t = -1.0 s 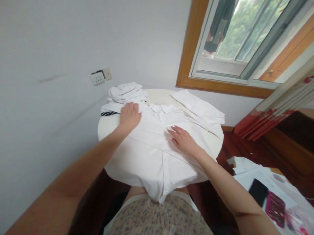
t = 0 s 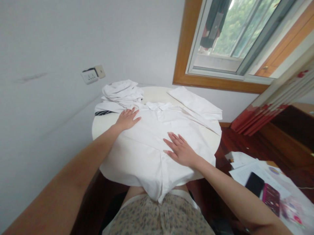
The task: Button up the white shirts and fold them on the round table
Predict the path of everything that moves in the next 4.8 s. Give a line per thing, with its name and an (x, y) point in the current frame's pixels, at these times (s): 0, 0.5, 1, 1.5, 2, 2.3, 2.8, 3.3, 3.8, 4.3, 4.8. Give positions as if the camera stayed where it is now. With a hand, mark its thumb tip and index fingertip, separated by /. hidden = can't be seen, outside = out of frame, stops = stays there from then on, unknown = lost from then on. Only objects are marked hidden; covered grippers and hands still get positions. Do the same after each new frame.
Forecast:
left hand: (140, 118)/(138, 111) (136, 114)/(135, 103) (140, 113)/(144, 109) (152, 126)/(152, 119) (152, 126)/(152, 119) unknown
right hand: (167, 153)/(164, 140) (170, 156)/(167, 143) (170, 156)/(167, 142) (176, 145)/(172, 137) (194, 116)/(195, 114) (195, 115)/(195, 114) (209, 121)/(210, 117) (223, 133)/(226, 134) (228, 128)/(227, 134) (163, 112)/(162, 117) (189, 113)/(187, 112)

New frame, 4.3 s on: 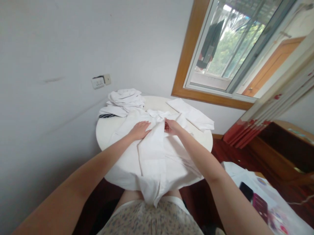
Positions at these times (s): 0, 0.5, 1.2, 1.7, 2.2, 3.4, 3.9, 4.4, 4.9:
left hand: (150, 129)/(150, 123) (150, 125)/(152, 126) (155, 182)/(160, 165) (148, 167)/(157, 159) (115, 134)/(111, 134) (105, 160)/(100, 167) (109, 155)/(103, 143) (140, 157)/(146, 147) (160, 133)/(162, 127)
right hand: (163, 119)/(162, 123) (186, 122)/(184, 121) (183, 125)/(182, 123) (184, 126)/(183, 122) (186, 125)/(185, 125) (176, 121)/(178, 118) (175, 131)/(175, 125) (178, 133)/(178, 127) (165, 127)/(167, 122)

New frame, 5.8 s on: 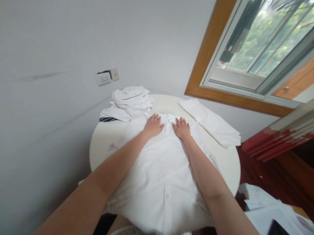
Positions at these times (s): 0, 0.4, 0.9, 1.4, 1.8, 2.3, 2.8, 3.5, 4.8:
white button-up shirt: (164, 166) (163, 167) (164, 166) (165, 167) (166, 165) (166, 167) (170, 164) (169, 171) (168, 171)
left hand: (163, 125)/(160, 118) (159, 120)/(158, 114) (139, 112)/(134, 112) (137, 116)/(136, 114) (136, 109)/(135, 107) (142, 103)/(141, 103) (140, 104)/(139, 102) unknown
right hand: (173, 124)/(177, 119) (180, 123)/(182, 118) (195, 123)/(198, 125) (195, 124)/(197, 121) (203, 125)/(200, 123) (203, 123)/(203, 120) (213, 125)/(214, 123) (214, 136)/(211, 133) (170, 136)/(172, 128)

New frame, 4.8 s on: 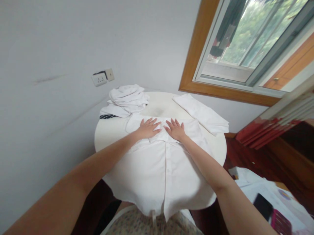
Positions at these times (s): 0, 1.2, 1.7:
left hand: (160, 130)/(160, 123) (142, 140)/(145, 133) (134, 119)/(128, 119)
right hand: (165, 127)/(167, 121) (188, 147)/(186, 138) (198, 125)/(200, 125)

